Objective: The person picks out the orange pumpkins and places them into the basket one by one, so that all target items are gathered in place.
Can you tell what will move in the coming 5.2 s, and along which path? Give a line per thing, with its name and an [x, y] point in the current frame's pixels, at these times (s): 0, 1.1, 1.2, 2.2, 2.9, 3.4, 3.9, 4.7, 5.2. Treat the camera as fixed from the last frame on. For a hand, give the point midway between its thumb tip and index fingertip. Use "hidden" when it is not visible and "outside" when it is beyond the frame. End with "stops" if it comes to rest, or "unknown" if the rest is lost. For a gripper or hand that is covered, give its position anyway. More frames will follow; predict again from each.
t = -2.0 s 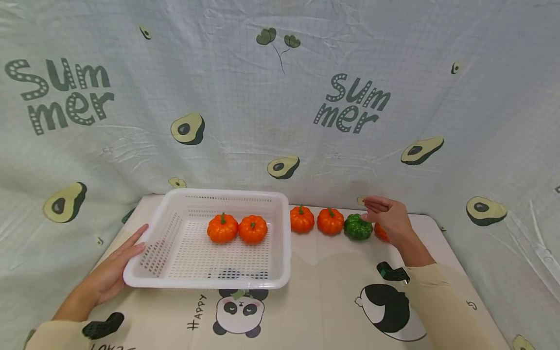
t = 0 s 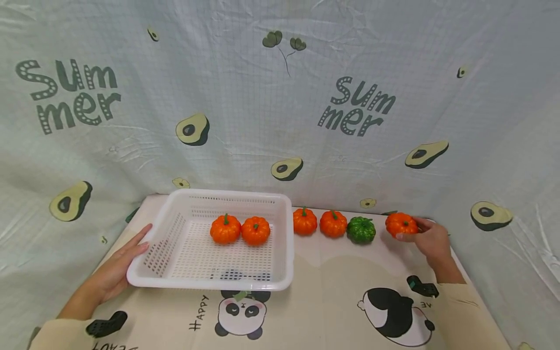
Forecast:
small orange pumpkin: [401, 226] [385, 215] [381, 214] [345, 215] [326, 215] [314, 218] [299, 218] [269, 221] [251, 226]
right hand: [401, 227] [384, 215] [381, 215] [346, 214] [326, 214] [313, 217] [300, 217] [268, 221] [250, 225]

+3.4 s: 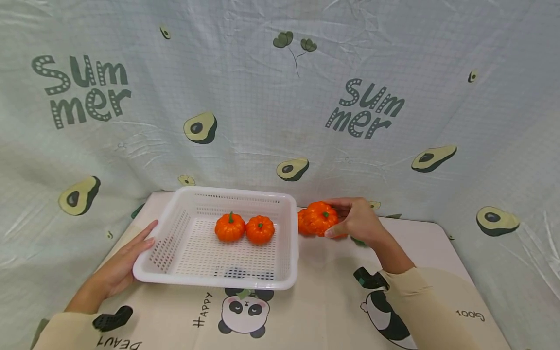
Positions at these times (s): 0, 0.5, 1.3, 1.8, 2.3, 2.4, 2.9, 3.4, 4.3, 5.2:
small orange pumpkin: [320, 219] [305, 218] [275, 220] [258, 225] [243, 228] [240, 229] [226, 231] [216, 236] [199, 244] [194, 249]
right hand: [318, 218] [305, 218] [273, 220] [255, 224] [239, 227] [236, 227] [224, 231] [215, 236] [198, 243] [194, 247]

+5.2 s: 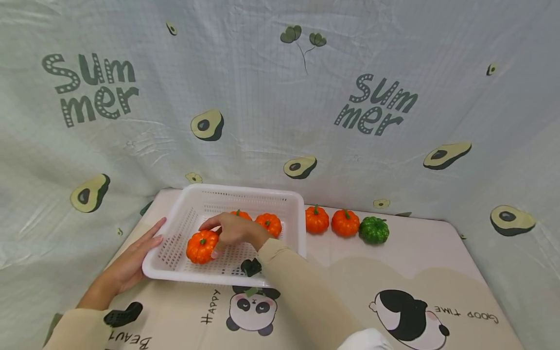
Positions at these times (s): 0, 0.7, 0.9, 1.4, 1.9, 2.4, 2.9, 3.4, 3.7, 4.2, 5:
right hand: [202, 244] [199, 247] [199, 247] [200, 246] [210, 225] [241, 208] [272, 201] [302, 200] [314, 203] [314, 209] [311, 212]

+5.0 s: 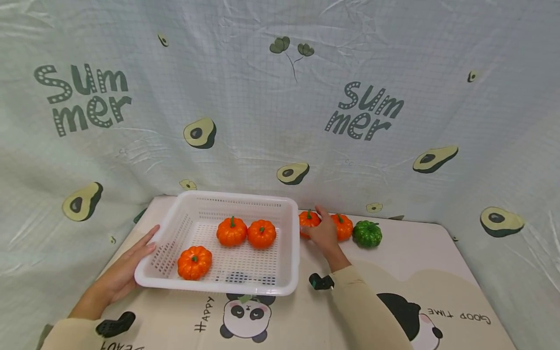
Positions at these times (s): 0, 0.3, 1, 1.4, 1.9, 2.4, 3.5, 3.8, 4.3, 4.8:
small orange pumpkin: [310, 223] [310, 222] [310, 221] [313, 216] [315, 216] [313, 216] [294, 222] [288, 224] [274, 230] [261, 235]
right hand: [305, 217] [304, 220] [306, 216] [309, 212] [311, 210] [309, 211] [291, 217] [284, 220] [271, 225] [261, 229]

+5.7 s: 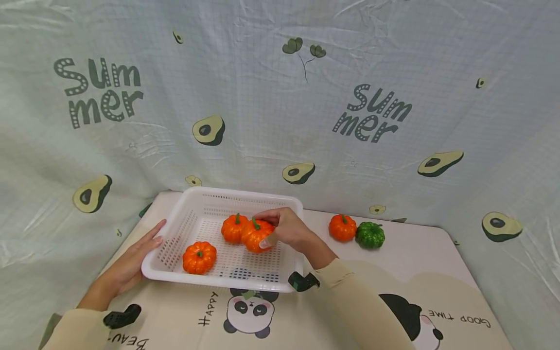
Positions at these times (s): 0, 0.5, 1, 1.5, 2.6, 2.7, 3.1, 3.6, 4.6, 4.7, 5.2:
small orange pumpkin: [258, 236] [253, 239] [250, 240] [245, 239] [237, 250] [237, 251] [237, 253] [236, 258] [234, 263] stops
right hand: [253, 232] [248, 235] [244, 237] [239, 237] [231, 248] [231, 249] [231, 251] [231, 255] [229, 259] stops

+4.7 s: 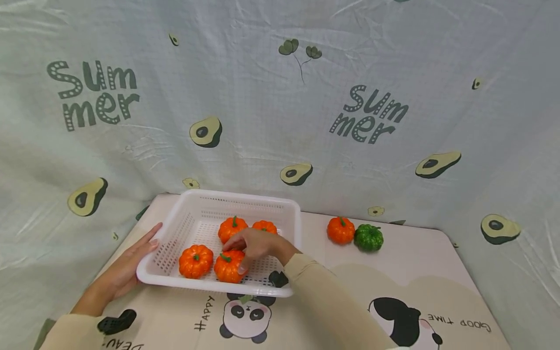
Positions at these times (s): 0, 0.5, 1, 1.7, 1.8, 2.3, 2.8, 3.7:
right hand: [226, 262] [224, 262] [226, 251] [260, 221] [265, 218] [291, 213] [314, 211] [341, 212]

